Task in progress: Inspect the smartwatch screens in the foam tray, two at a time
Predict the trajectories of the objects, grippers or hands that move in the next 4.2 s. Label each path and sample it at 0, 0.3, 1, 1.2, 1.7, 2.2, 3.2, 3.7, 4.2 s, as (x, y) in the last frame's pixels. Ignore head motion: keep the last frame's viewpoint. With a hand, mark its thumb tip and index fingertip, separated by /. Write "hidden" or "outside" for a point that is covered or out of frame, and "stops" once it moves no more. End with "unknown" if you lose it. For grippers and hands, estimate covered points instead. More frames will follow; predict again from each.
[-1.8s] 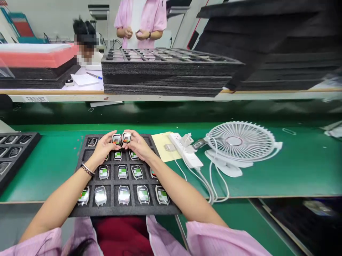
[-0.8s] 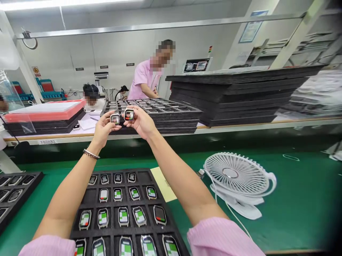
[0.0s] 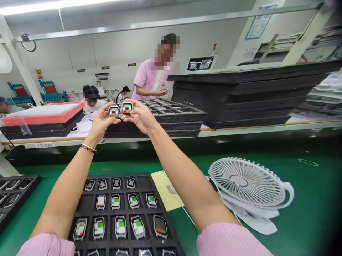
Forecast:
smartwatch with pale case: (114, 111) (113, 109) (115, 110) (115, 109) (115, 109) (110, 149) (104, 209) (107, 208) (107, 208)
smartwatch with pale case: (127, 108) (126, 107) (126, 107) (127, 107) (127, 108) (127, 147) (119, 205) stops
left hand: (117, 119)/(113, 103) (118, 116)/(113, 102) (120, 115)/(115, 102) (120, 115)/(115, 102) (120, 115)/(115, 102) (114, 154)/(111, 141) (109, 213)/(106, 202) (111, 209)/(109, 201) (111, 212)/(109, 200)
right hand: (130, 113)/(125, 102) (128, 113)/(124, 101) (127, 114)/(124, 101) (127, 114)/(124, 102) (129, 116)/(124, 102) (129, 152)/(124, 140) (120, 210)/(117, 196) (120, 208)/(119, 197) (121, 212)/(118, 197)

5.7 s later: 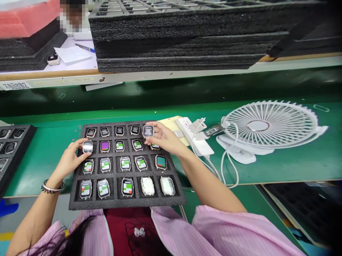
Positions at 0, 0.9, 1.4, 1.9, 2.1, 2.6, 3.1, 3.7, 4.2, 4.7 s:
smartwatch with pale case: (105, 146) (105, 148) (95, 132) (112, 135) (113, 135) (113, 136) (116, 139) stops
smartwatch with pale case: (120, 146) (120, 147) (125, 137) (130, 134) stops
left hand: (92, 152)/(89, 141) (106, 150)/(103, 143) (106, 141)/(96, 123) (117, 141)/(111, 126) (118, 141)/(112, 128) (119, 141)/(112, 129) (119, 137)/(114, 132) (117, 140)/(115, 132) stops
right hand: (145, 138)/(145, 126) (117, 151)/(121, 143) (128, 147)/(127, 128) (128, 142)/(126, 126) (127, 143)/(125, 128) (128, 144)/(125, 130) (127, 133)/(126, 130) (127, 137)/(126, 130) (127, 140)/(124, 130) (128, 142)/(124, 130)

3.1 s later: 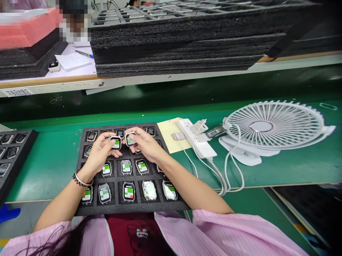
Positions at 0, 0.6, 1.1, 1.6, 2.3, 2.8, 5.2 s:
smartwatch with pale case: (115, 143) (116, 143) (115, 143) (115, 142) hidden (113, 164) hidden
smartwatch with pale case: (131, 139) (131, 139) (129, 140) (128, 139) (126, 143) (174, 227) hidden
right hand: (127, 136)/(126, 133) (127, 140)/(126, 133) (127, 143)/(124, 133) (128, 145)/(124, 133) (124, 152)/(120, 134) (158, 249)/(149, 195) unknown

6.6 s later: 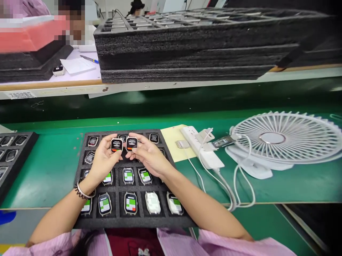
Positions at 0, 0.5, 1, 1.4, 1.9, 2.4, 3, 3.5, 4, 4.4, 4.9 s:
smartwatch with pale case: (116, 145) (122, 147) (122, 148) (121, 145) (121, 147) (118, 145) (118, 144) (118, 145) (119, 145) (119, 145) (118, 136)
smartwatch with pale case: (131, 144) (135, 145) (135, 145) (135, 145) (135, 145) (135, 145) (135, 144) (135, 144) (136, 144) (136, 145) (133, 135)
left hand: (124, 151)/(117, 136) (123, 151)/(121, 139) (123, 151)/(121, 139) (122, 148)/(118, 134) (122, 149)/(120, 138) (120, 147)/(117, 136) (120, 147)/(118, 136) (120, 147)/(117, 136) (119, 150)/(118, 137) (119, 151)/(118, 138) (120, 140)/(117, 126)
right hand: (131, 150)/(130, 135) (133, 150)/(131, 138) (132, 152)/(132, 138) (133, 150)/(131, 137) (130, 149)/(131, 140) (134, 154)/(132, 137) (132, 150)/(132, 138) (134, 152)/(133, 137) (134, 151)/(133, 138) (136, 151)/(133, 138) (137, 128)/(130, 124)

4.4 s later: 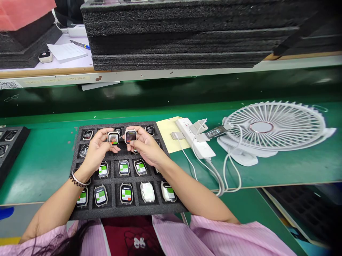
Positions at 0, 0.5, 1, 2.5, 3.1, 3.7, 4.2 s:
smartwatch with pale case: (113, 138) (112, 128) outside hidden (112, 126) (112, 129) (113, 130)
smartwatch with pale case: (131, 137) (127, 126) outside hidden (128, 124) (126, 127) (127, 128)
left hand: (113, 144)/(112, 131) (114, 132)/(111, 117) (111, 6)/outside unknown
right hand: (130, 143)/(128, 130) (132, 119)/(124, 116) outside unknown

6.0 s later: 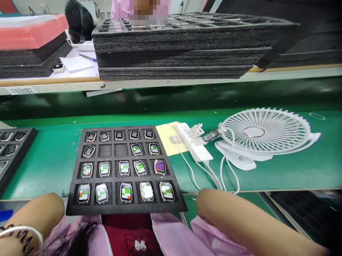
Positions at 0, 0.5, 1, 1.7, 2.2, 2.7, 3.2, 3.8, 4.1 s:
smartwatch with pale case: hidden hidden (106, 144) (103, 150) (103, 151) (103, 151) (103, 151) hidden hidden
smartwatch with pale case: (136, 149) (136, 149) hidden hidden (138, 149) (135, 144) (110, 131) (117, 125) (121, 135)
smartwatch with pale case: (154, 148) (154, 148) (154, 148) (154, 148) (153, 148) (157, 146) (137, 132) (137, 123) (136, 130)

